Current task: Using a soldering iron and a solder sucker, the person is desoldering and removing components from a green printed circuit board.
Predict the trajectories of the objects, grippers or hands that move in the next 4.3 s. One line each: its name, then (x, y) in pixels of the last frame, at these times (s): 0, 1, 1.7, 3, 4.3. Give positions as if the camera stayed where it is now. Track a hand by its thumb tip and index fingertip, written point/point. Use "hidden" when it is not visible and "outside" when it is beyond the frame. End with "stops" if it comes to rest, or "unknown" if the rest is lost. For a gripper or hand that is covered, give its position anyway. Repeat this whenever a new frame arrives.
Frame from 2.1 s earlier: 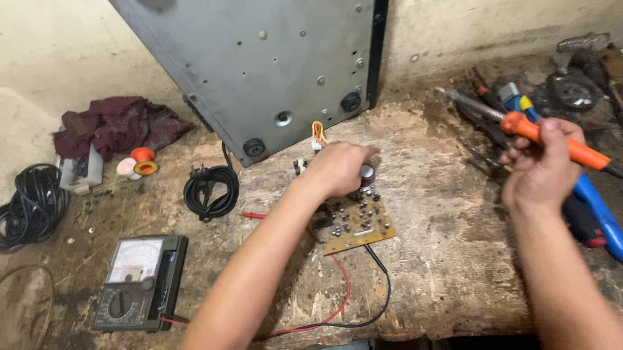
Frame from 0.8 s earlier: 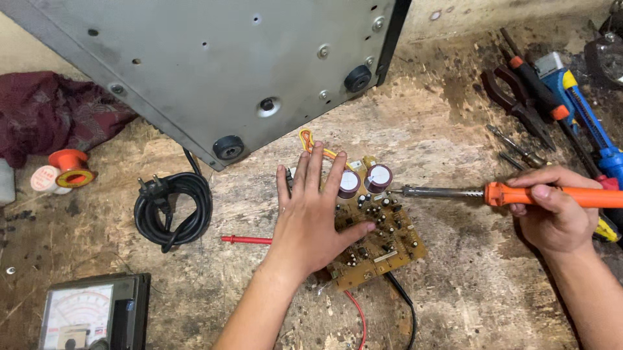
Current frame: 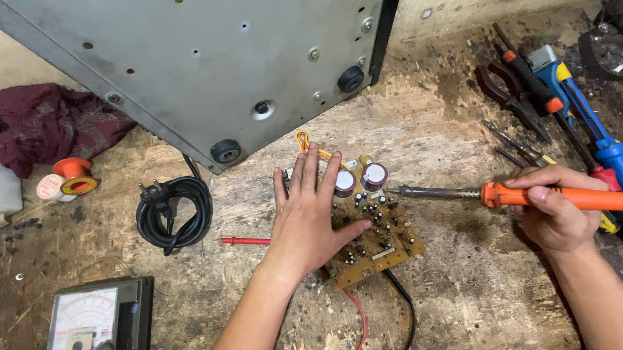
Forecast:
right hand: (535, 198)/(518, 180) (546, 194)/(525, 181) (545, 186)/(524, 178) stops

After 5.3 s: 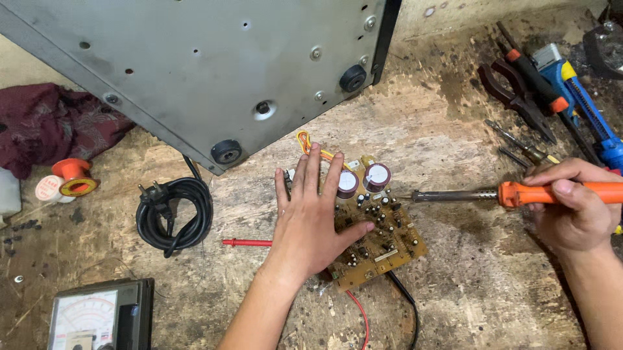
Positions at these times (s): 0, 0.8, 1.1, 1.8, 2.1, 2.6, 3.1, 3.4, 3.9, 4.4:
orange-handled soldering iron: (516, 194) (506, 191) (504, 190) (506, 190) (504, 189) (508, 191) (505, 190) (509, 190) (505, 190) (519, 188)
right hand: (558, 190)/(536, 179) (542, 186)/(523, 179) (538, 186)/(521, 178) (544, 186)/(522, 175) (542, 185)/(522, 175) (547, 189)/(526, 176) (543, 186)/(525, 180) (548, 187)/(527, 176) (543, 185)/(523, 176) (564, 188)/(540, 173)

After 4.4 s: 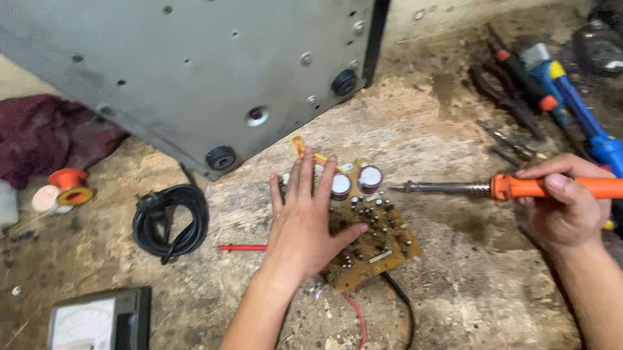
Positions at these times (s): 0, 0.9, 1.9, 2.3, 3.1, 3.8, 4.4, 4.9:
orange-handled soldering iron: (509, 188) (544, 131) (491, 180) (508, 178) (512, 163) (503, 172) (490, 177) (490, 176)
small screwdriver with dark amber handle: (520, 151) (520, 151) (429, 221) (370, 202) (353, 208) stops
left hand: (368, 228)/(332, 157) (370, 228)/(335, 157) (456, 267)/(446, 260) (376, 219)/(372, 198) (354, 222)/(346, 204) (352, 222)/(342, 207) stops
right hand: (551, 186)/(529, 173) (540, 183)/(524, 141) (448, 245)/(489, 202) (547, 225)/(510, 186) (561, 161)/(534, 157) (548, 165)/(520, 165) (529, 167)/(503, 169) (526, 166)/(501, 168)

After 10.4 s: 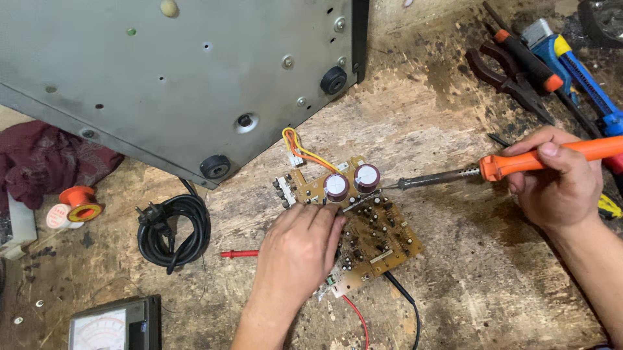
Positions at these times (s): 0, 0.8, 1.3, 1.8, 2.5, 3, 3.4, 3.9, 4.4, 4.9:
left hand: (343, 222)/(333, 220) (349, 226)/(342, 208) (349, 225)/(341, 211) (348, 225)/(340, 213) (349, 225)/(339, 215) (348, 224)/(338, 220) (349, 224)/(339, 215) stops

